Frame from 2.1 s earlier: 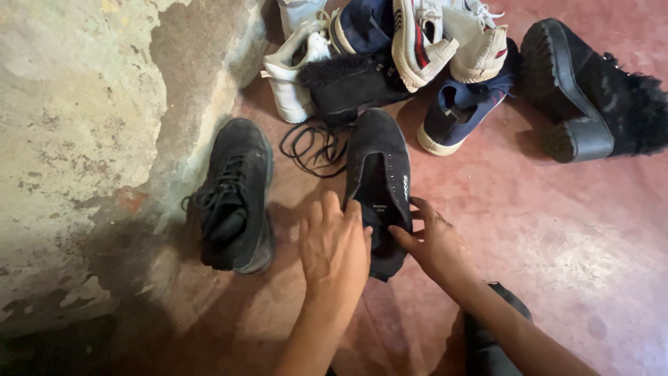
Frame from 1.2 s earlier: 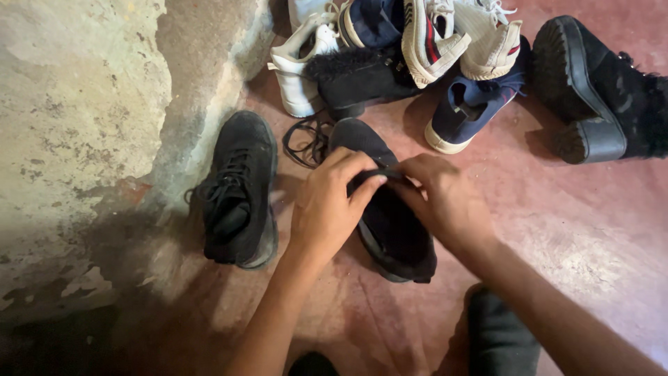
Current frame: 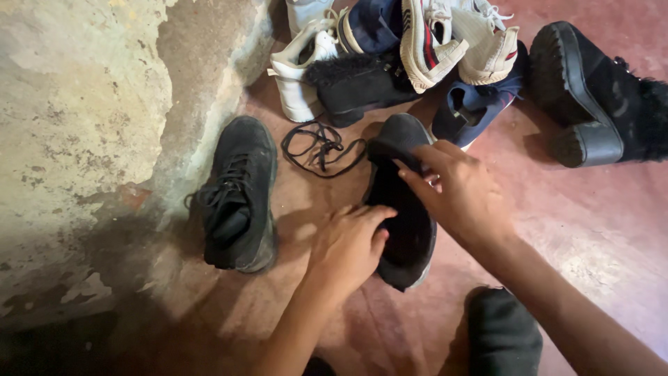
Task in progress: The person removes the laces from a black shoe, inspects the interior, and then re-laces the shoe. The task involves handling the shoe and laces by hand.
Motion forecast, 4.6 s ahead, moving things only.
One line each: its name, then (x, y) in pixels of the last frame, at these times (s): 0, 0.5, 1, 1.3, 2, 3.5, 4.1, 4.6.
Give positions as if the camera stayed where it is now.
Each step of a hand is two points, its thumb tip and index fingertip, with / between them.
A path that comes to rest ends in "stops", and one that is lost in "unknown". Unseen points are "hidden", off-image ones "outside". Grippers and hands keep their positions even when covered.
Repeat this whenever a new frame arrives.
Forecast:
black sneaker: (402, 198) (398, 189) (399, 188) (397, 190) (397, 186) (396, 183) (402, 198) (401, 196)
left hand: (384, 235)/(391, 210) (359, 238)/(370, 224) (363, 243)/(371, 231) (366, 239)/(373, 220) (391, 229)/(379, 225) (390, 239)/(381, 235) (386, 263)/(393, 238) (404, 232)/(401, 228)
right hand: (401, 171)/(410, 147) (389, 245)/(390, 233) (399, 228)/(388, 212) (409, 218)/(398, 202) (399, 210)/(390, 203) (397, 218)/(389, 203) (450, 266)/(422, 240) (438, 249)/(433, 222)

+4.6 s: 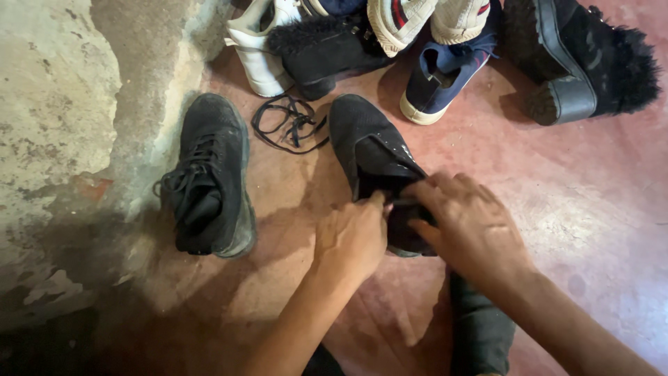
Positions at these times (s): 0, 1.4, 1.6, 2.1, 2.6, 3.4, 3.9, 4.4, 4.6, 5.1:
black sneaker: (378, 170) (373, 167) (395, 184) (383, 177) (359, 174) (350, 172) (357, 170) (367, 167) (368, 166) (373, 168)
left hand: (383, 208)/(379, 204) (374, 206)/(378, 182) (384, 174)/(399, 144) (356, 144)/(340, 136) (288, 134)/(275, 135) (290, 128)/(271, 125) (297, 131)/(280, 129) (303, 135)/(284, 128) stops
right hand: (418, 223)/(412, 195) (410, 205)/(404, 167) (412, 209)/(406, 175) (414, 207)/(417, 158) (410, 205)/(385, 182) (382, 179)/(361, 161) (365, 159)/(362, 158) (367, 159)/(368, 159) (368, 158)/(365, 161) (422, 200)/(427, 154)

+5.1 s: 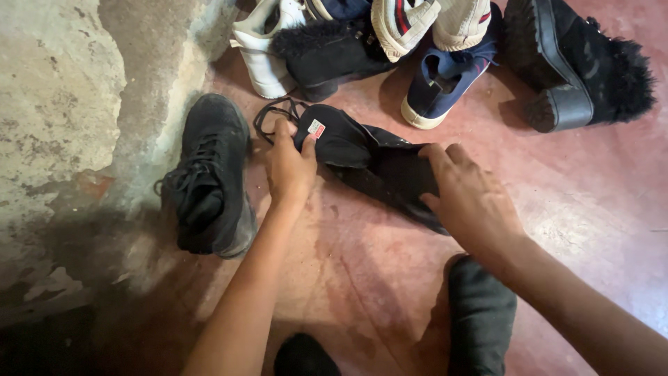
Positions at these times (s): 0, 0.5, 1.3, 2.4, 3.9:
black sneaker: (378, 169) (385, 168) (387, 169) (371, 183) (366, 194)
left hand: (311, 137)/(292, 130) (314, 137)/(294, 131) (312, 137)/(291, 134) (373, 215)/(381, 198) (366, 223)/(333, 172)
right hand: (426, 201)/(431, 156) (406, 241)/(427, 209) (451, 227)/(444, 222) (412, 178)/(400, 160) (382, 224)/(376, 154)

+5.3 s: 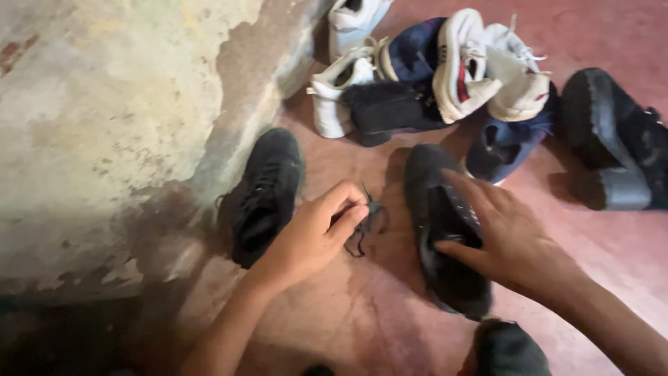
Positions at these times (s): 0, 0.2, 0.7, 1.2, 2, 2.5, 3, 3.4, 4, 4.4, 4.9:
black sneaker: (444, 228) (461, 234) (461, 234) (461, 234) (458, 230) (429, 228) (380, 233) (300, 235) (238, 237) stops
black sneaker: (266, 193) (266, 193) (266, 193) (266, 193) (266, 193) (270, 194) (263, 208) (228, 168) (372, 226) (371, 226) (378, 226)
black shoelace: (364, 219) (399, 206) (585, 240) outside (489, 248) stops
black shoelace: (260, 188) (260, 188) (260, 188) (260, 188) (260, 188) (260, 188) (260, 188) (260, 188) (377, 218) (374, 220) (383, 223)
left hand: (364, 212)/(357, 212) (386, 149)/(378, 151) (420, 191)/(420, 192) (547, 224)/(532, 199) (335, 195)/(325, 156) (245, 218)/(241, 213) (265, 236)/(254, 244) (224, 243)/(206, 234) (357, 254)/(338, 234) (366, 238)/(357, 212) (373, 232)/(365, 224)
right hand: (444, 246)/(446, 176) (412, 195)/(402, 200) outside outside (468, 250)/(490, 215) (466, 231)/(460, 207) (415, 248)/(416, 212) (354, 258)/(347, 214) (406, 230)/(408, 213) (403, 229)/(399, 218) (398, 240)/(400, 209)

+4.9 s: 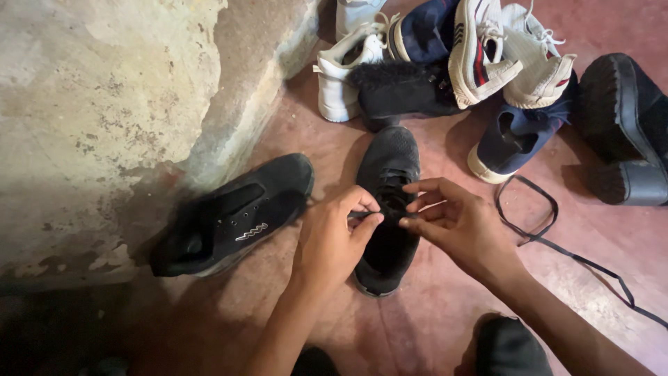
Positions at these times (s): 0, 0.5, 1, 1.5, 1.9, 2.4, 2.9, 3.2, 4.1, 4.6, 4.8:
black sneaker: (388, 209) (388, 209) (388, 209) (388, 209) (388, 209) (394, 208) (390, 207) (390, 207) (406, 206) (395, 212) (393, 212)
black shoelace: (391, 207) (397, 206) (395, 207) (392, 199) (392, 198) (399, 194) (394, 199) (394, 193) (407, 196) (398, 206) (397, 201)
left hand: (382, 215)/(374, 207) (385, 208)/(376, 205) (387, 211)/(381, 210) (265, 184)/(256, 179) (377, 219)/(368, 198) (397, 211)/(389, 194) (270, 170)/(252, 166) (325, 178)/(305, 157) (389, 200)/(382, 200) (398, 199)/(397, 208) (368, 198)/(372, 205)
right hand: (408, 224)/(411, 192) (411, 219)/(425, 207) (412, 218)/(411, 209) (520, 200)/(527, 193) (409, 231)/(411, 202) (408, 211)/(404, 204) (516, 177)/(512, 177) (419, 223)/(424, 192) (430, 210)/(442, 197) (438, 207)/(457, 161) (445, 207)/(450, 181)

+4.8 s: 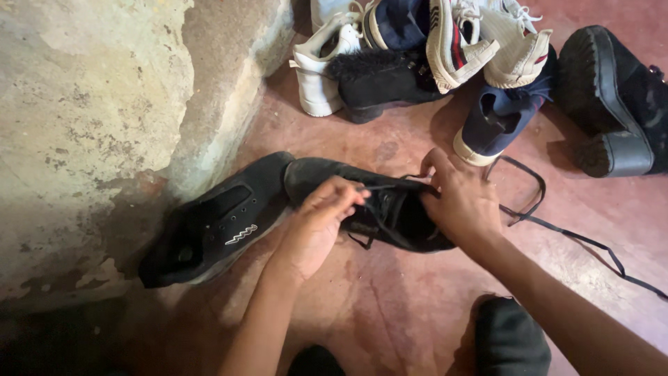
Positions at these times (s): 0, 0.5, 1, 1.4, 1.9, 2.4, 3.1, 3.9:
black sneaker: (378, 204) (377, 195) (377, 190) (369, 186) (368, 191) (367, 192) (380, 181) (378, 187)
black shoelace: (378, 193) (375, 193) (376, 182) (354, 185) (352, 165) (372, 178) (350, 180) (364, 177)
left hand: (349, 192)/(353, 199) (377, 177)/(358, 169) (400, 191)/(390, 196) (292, 187)/(294, 207) (390, 193)/(375, 176) (388, 180)/(380, 182) (312, 194)/(273, 167) (379, 197)/(357, 179)
right hand: (428, 195)/(432, 169) (423, 191)/(423, 173) (423, 188)/(424, 180) (426, 186)/(424, 181) (422, 188)/(423, 182) (398, 177)/(402, 171) (417, 161)/(423, 151) (396, 187)/(395, 181)

